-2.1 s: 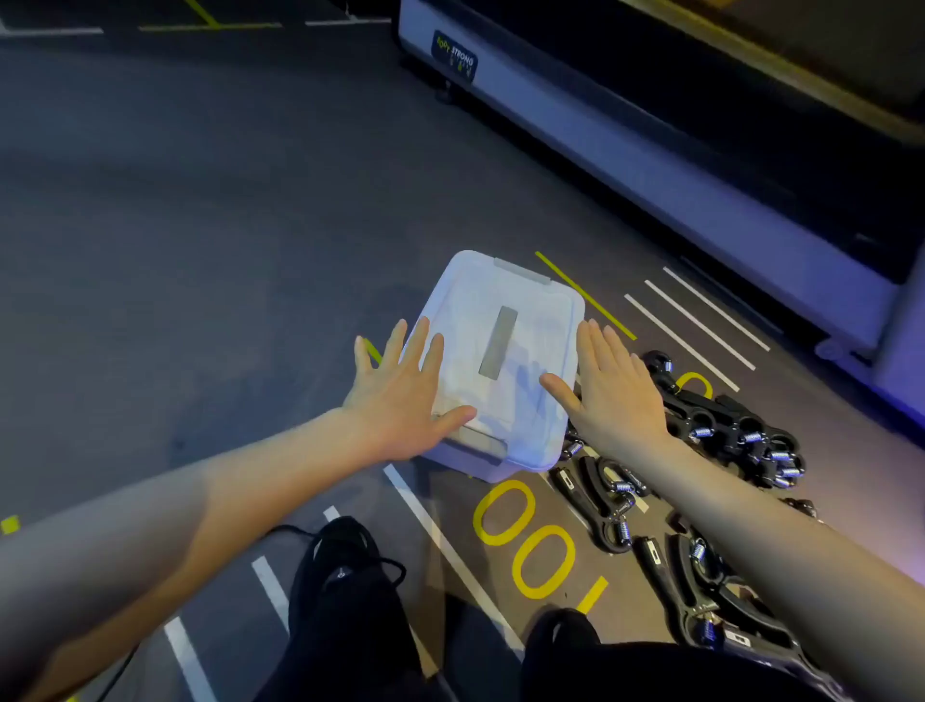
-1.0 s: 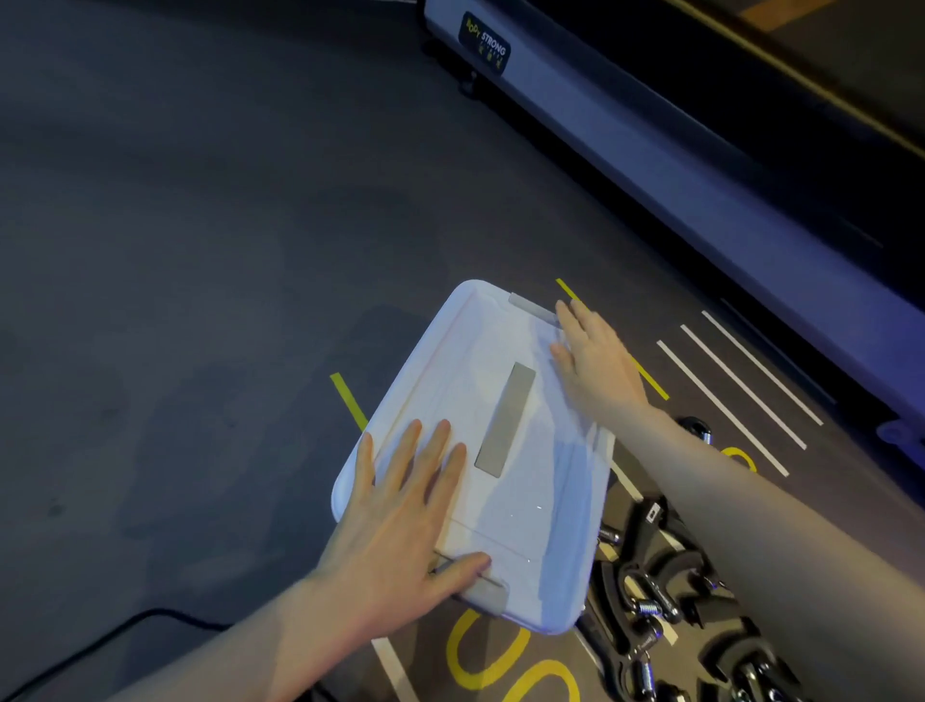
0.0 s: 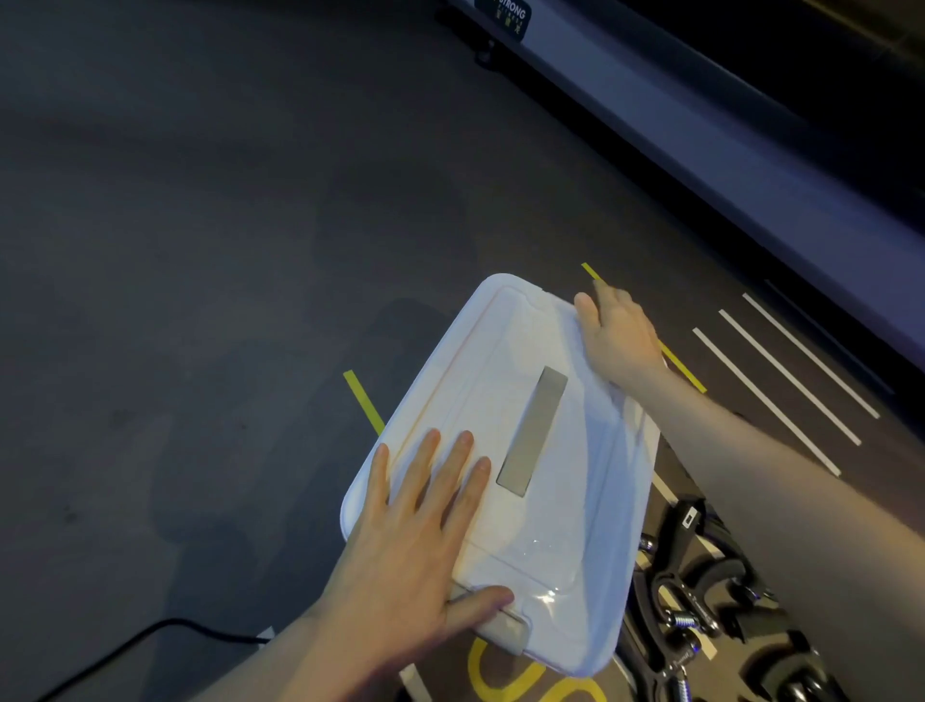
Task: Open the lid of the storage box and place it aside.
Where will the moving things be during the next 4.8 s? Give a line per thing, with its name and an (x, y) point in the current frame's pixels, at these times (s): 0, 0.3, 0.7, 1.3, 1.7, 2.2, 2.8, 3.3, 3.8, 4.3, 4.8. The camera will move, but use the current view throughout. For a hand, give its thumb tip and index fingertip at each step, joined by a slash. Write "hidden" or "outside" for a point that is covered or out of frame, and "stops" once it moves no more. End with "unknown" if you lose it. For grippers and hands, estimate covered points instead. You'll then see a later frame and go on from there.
white box lid with grey handle: (520, 443) (520, 443) (520, 443) (520, 443) (520, 443) (520, 443) (528, 454) (625, 526) outside outside outside
left hand: (508, 574)/(475, 466) (483, 551)/(463, 455) (454, 552)/(404, 437) (438, 559)/(398, 449) (443, 568)/(401, 450) (440, 544)/(378, 431) (405, 465)/(391, 445) (518, 504)/(505, 403) outside/(891, 641) outside outside
right hand: (579, 301)/(589, 288) (517, 534)/(545, 457) (492, 647)/(475, 701) (457, 590)/(449, 583) (452, 621)/(456, 597) (573, 485)/(550, 475) (558, 420)/(553, 433) (656, 469)/(637, 478) outside outside outside

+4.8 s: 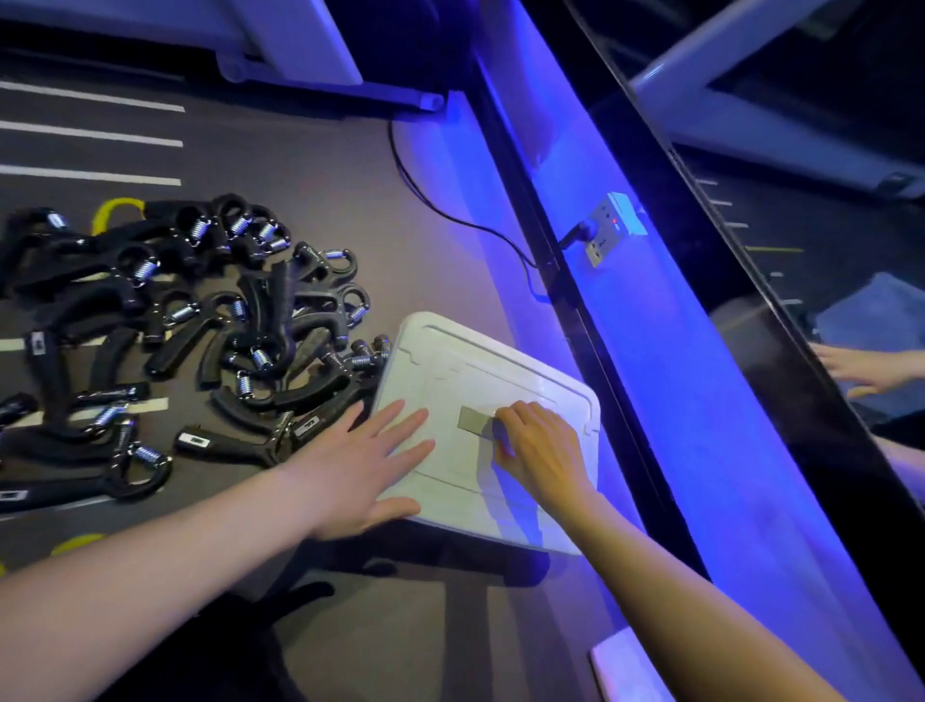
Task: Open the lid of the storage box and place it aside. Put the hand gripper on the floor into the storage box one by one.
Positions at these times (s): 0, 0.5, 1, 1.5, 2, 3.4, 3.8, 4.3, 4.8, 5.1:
white box lid with grey handle: (488, 431) (506, 444) (116, 540) stops
black hand gripper: (75, 385) (75, 385) (75, 385) (75, 385) (75, 385) (75, 385) (38, 388) outside outside outside
left hand: (425, 507)/(445, 429) (427, 499)/(444, 419) (446, 467)/(439, 386) (214, 348)/(145, 248) outside outside outside outside outside outside
right hand: (502, 452)/(508, 441) (525, 454)/(524, 445) (484, 390)/(516, 379) (210, 294)/(272, 247) outside (74, 411)/(83, 381) (45, 399)/(60, 378) outside outside outside

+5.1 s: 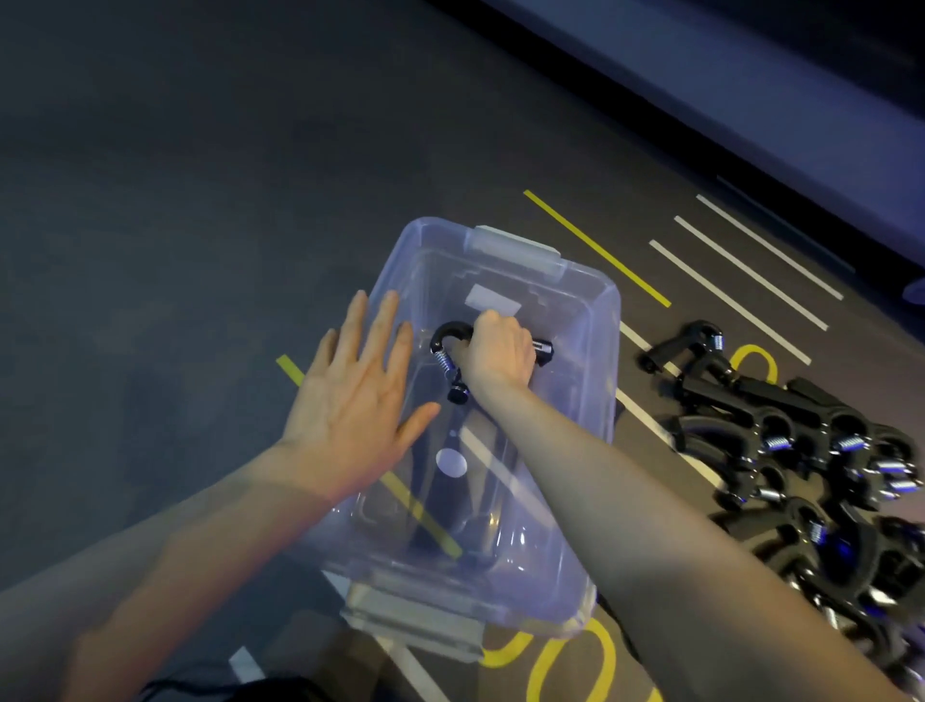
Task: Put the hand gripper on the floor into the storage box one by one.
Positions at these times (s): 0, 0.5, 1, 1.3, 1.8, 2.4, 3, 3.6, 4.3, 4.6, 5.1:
clear plastic storage box: (470, 431) (470, 431) (470, 431) (479, 425) (512, 478) (568, 505) (576, 499) stops
black hand gripper: (480, 355) (460, 354) (463, 368) (474, 394) (519, 425) (577, 441) (569, 419) (563, 420) (554, 421) (552, 421) (558, 434)
black hand gripper: (640, 592) (640, 592) (640, 592) (640, 592) (655, 604) (784, 613) (736, 539) (568, 507) (550, 543) (542, 544) (524, 557)
left hand: (434, 398)/(392, 329) (415, 394)/(385, 317) (335, 386)/(375, 286) (359, 408)/(362, 391) (396, 464)/(399, 445) (451, 472)/(454, 475) (442, 464)/(439, 463) (442, 467)/(447, 466) (440, 463)/(443, 448) (441, 466)/(441, 451) (440, 463)/(441, 468)
right hand: (465, 336)/(479, 331) (438, 350)/(457, 340) (593, 462)/(623, 391) (670, 639)/(692, 586) (633, 621)/(666, 562) (749, 626)/(798, 582) (712, 560)/(771, 472) (616, 515)/(573, 445) (574, 498)/(511, 478) (569, 507)/(555, 477) (428, 566)/(465, 544)

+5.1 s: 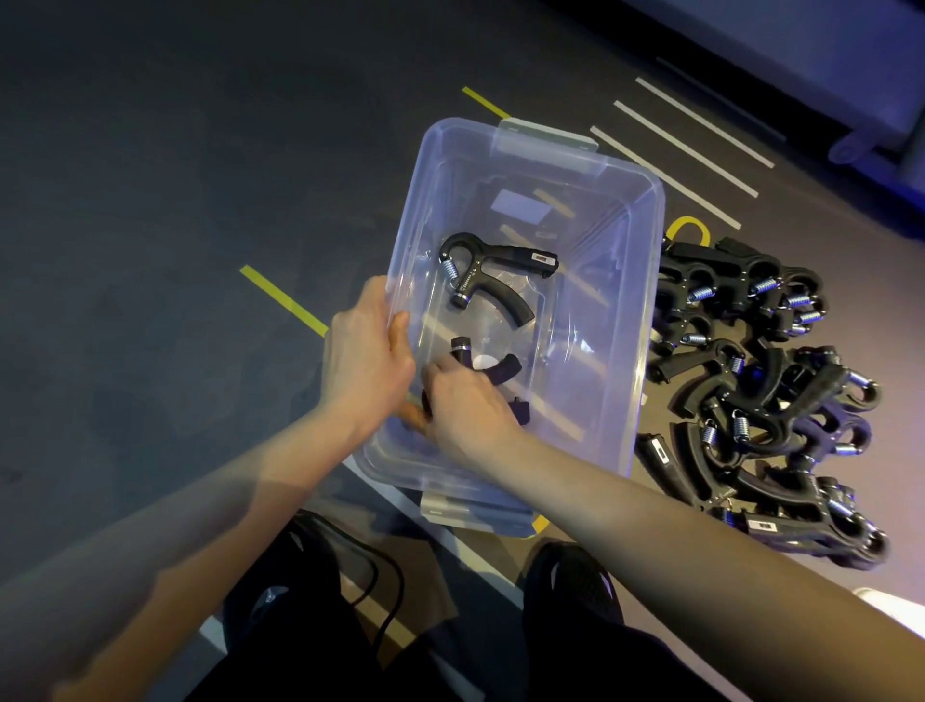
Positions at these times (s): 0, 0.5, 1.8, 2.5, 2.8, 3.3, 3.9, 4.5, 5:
clear plastic storage box: (513, 321) (519, 325) (503, 325) (540, 341) (538, 343) (550, 347) stops
black hand gripper: (491, 275) (499, 279) (519, 280) (565, 299) (561, 299) (555, 294) (540, 281) stops
black hand gripper: (474, 384) (464, 401) (486, 412) (527, 427) (523, 428) (519, 428) (502, 430) stops
black hand gripper: (687, 470) (687, 470) (687, 470) (722, 471) (754, 456) (924, 240) (519, 350) (514, 350) (505, 349)
left hand: (391, 309)/(390, 308) (396, 309)/(393, 310) (411, 308)/(398, 303) (460, 321)/(446, 310) (456, 321)/(446, 312) (441, 323)/(442, 316) (438, 325)/(439, 312) (439, 322)/(440, 311) (440, 322)/(439, 321)
right hand: (396, 403)/(429, 392) (447, 378)/(451, 392) (666, 454)/(693, 416) (672, 477)/(683, 446) (689, 469)/(705, 440) (733, 303)/(748, 251) (533, 356)/(519, 371) (481, 386)/(518, 319) (488, 393)/(510, 302)

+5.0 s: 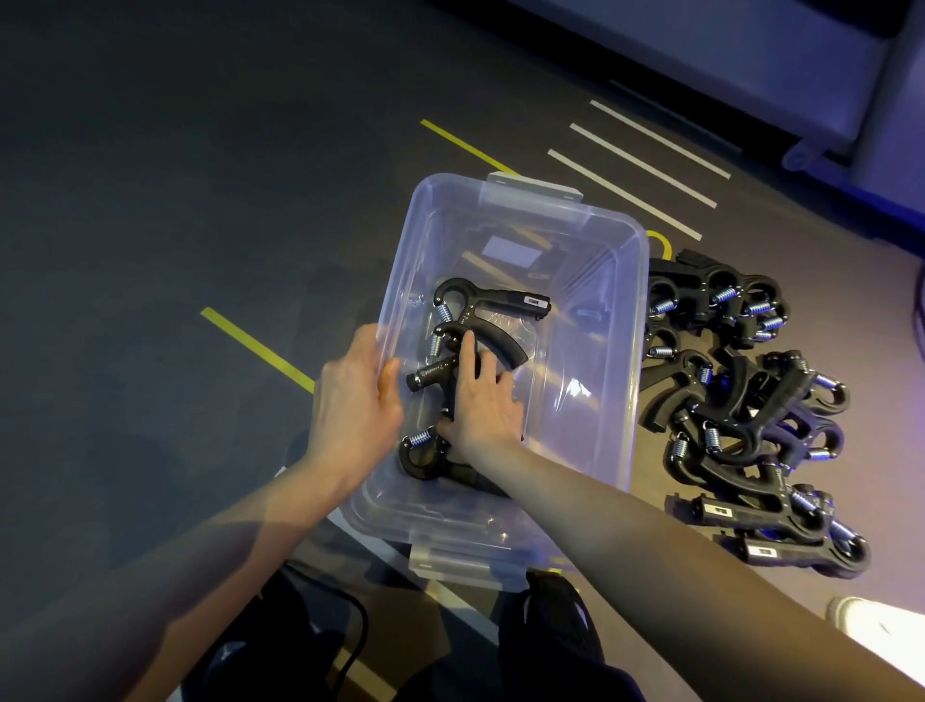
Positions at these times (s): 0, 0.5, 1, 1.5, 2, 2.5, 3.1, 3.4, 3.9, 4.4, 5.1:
clear plastic storage box: (502, 376) (502, 375) (500, 372) (500, 369) (495, 363) (493, 361) (492, 383) (491, 389) (501, 394) (569, 407) (568, 410)
black hand gripper: (486, 311) (482, 310) (477, 306) (479, 306) (473, 306) (470, 306) (480, 323) (476, 327) (506, 334) (583, 345) (578, 345)
black hand gripper: (448, 460) (456, 457) (457, 454) (459, 453) (460, 450) (458, 451) (460, 467) (462, 472) (488, 473) (560, 480) (554, 481)
black hand gripper: (451, 379) (461, 380) (458, 378) (459, 378) (466, 384) (452, 380) (456, 394) (452, 399) (492, 404) (567, 413) (562, 414)
black hand gripper: (762, 401) (762, 401) (762, 401) (762, 401) (762, 401) (762, 401) (762, 401) (762, 401) (762, 401) (762, 401) (799, 388)
left hand: (385, 356)/(380, 357) (387, 355)/(385, 350) (385, 360)/(381, 352) (386, 356)/(380, 351) (380, 352)/(379, 343) (380, 352)/(377, 344) (383, 358)/(384, 347) (375, 370)/(380, 355) (413, 369)/(408, 360) (489, 376)/(486, 364) (476, 379)/(468, 378)
right hand: (451, 420)/(467, 328) (481, 411)/(466, 340) (476, 408)/(473, 345) (475, 406)/(479, 345) (480, 406)/(489, 349) (469, 398)/(470, 336) (471, 419)/(475, 349) (471, 425)/(474, 354) (684, 433)/(690, 390) (734, 443)/(746, 421) (805, 426)/(795, 392)

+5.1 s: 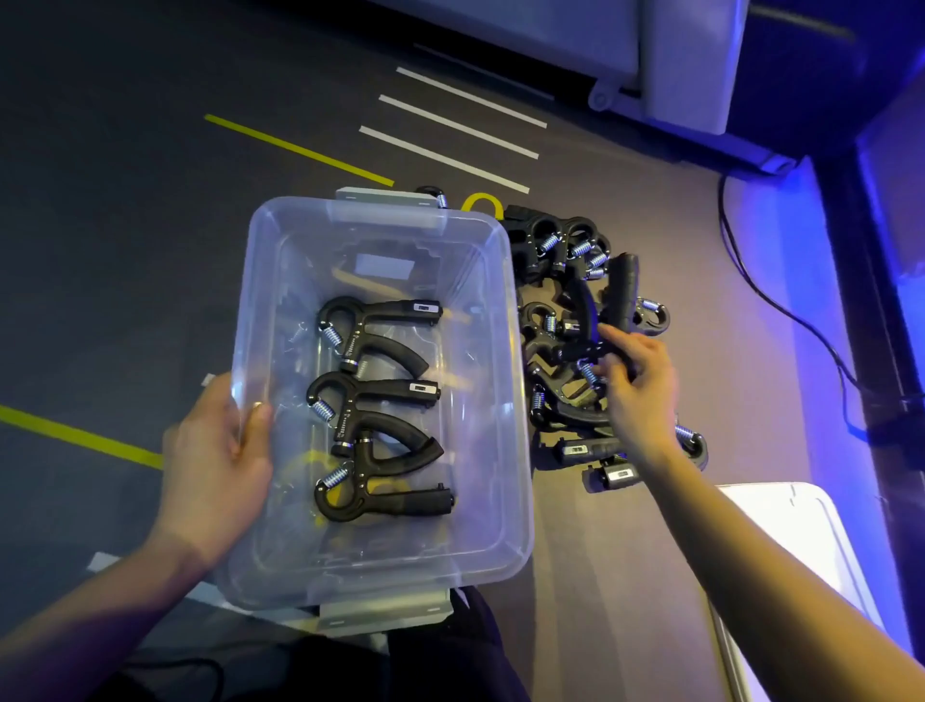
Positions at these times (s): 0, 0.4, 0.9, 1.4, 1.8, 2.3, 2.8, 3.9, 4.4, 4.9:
clear plastic storage box: (379, 402) (371, 408) (343, 405) (339, 412) (344, 411) (347, 410) (341, 415) (356, 410) (362, 404) (362, 403)
black hand gripper: (373, 333) (350, 334) (287, 333) (290, 338) hidden hidden hidden (364, 345) (359, 348) (349, 346)
black hand gripper: (377, 481) (356, 492) (317, 494) (302, 504) (311, 501) (318, 499) (319, 498) (362, 491) (354, 494) (346, 497)
black hand gripper: (367, 410) (345, 415) (304, 424) (293, 425) (297, 423) (305, 423) (301, 424) (351, 420) (344, 422) (335, 423)
black hand gripper: (601, 318) (540, 198) (345, 339) (366, 330) (347, 323) (351, 327) (342, 325) (361, 331) (357, 331) (348, 330)
black hand gripper: (596, 434) (596, 434) (596, 434) (596, 434) (596, 434) (596, 434) (596, 434) (596, 434) (611, 415) (516, 345)
left hand: (259, 400)/(253, 401) (241, 414)/(240, 417) (211, 418)/(207, 427) (213, 424)/(201, 432) (213, 422)/(216, 418) (215, 418)/(215, 414) (209, 425)/(214, 418) (240, 409)/(235, 405) (233, 410)/(226, 411) (232, 411)/(238, 399)
right hand: (613, 352)/(600, 323) (584, 248)/(558, 199) (374, 336)/(339, 329) (353, 292)/(344, 303) (264, 307)/(302, 327) (299, 363)/(307, 322) (300, 412)/(310, 334) (548, 455)/(574, 386) (553, 452)/(582, 379) (465, 442)/(446, 336)

